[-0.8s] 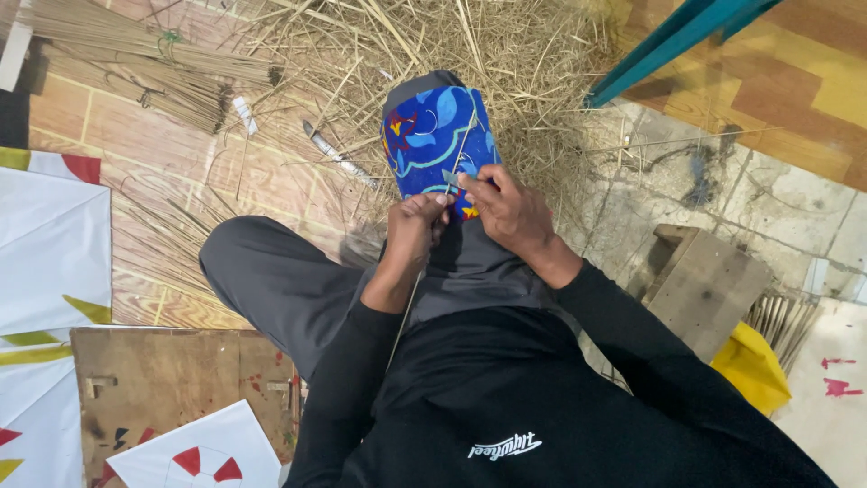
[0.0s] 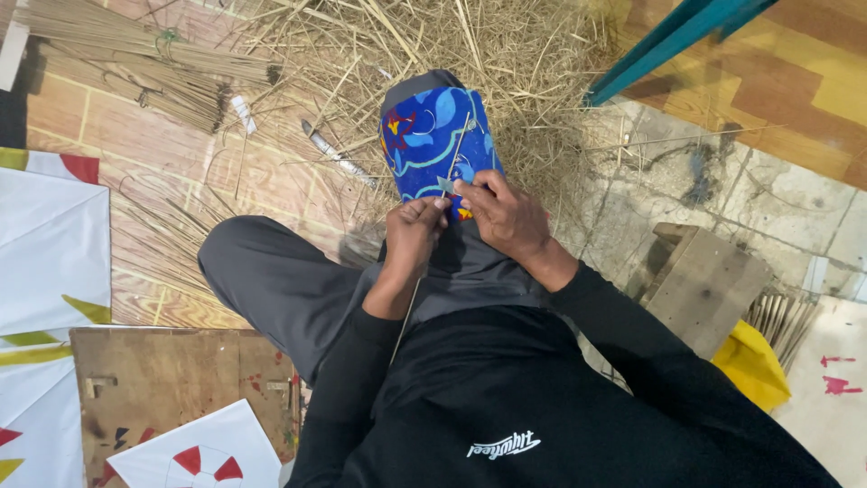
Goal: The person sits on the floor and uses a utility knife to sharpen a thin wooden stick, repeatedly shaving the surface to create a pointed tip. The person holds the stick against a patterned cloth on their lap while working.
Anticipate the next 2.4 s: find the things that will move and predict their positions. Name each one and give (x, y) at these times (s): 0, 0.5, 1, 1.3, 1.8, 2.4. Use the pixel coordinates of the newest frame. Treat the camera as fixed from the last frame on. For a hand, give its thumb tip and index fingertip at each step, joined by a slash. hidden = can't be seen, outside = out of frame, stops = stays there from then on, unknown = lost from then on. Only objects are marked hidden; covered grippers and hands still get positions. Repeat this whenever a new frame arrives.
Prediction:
thin wooden stick: (439, 209) (416, 262) (410, 229) (429, 227) (433, 220) (438, 187)
red utility knife: (457, 190) (460, 186) (487, 201) (470, 213) (476, 200) (451, 194)
left hand: (442, 200)/(450, 201) (421, 253)/(428, 254) (409, 241)/(411, 236) (427, 238)/(430, 230) (432, 227)/(437, 224) (436, 193)/(440, 198)
right hand: (464, 204)/(453, 187) (467, 202)/(457, 184) (455, 199)/(452, 197) (434, 213)/(438, 211) (441, 193)/(440, 191) (461, 203)/(451, 191)

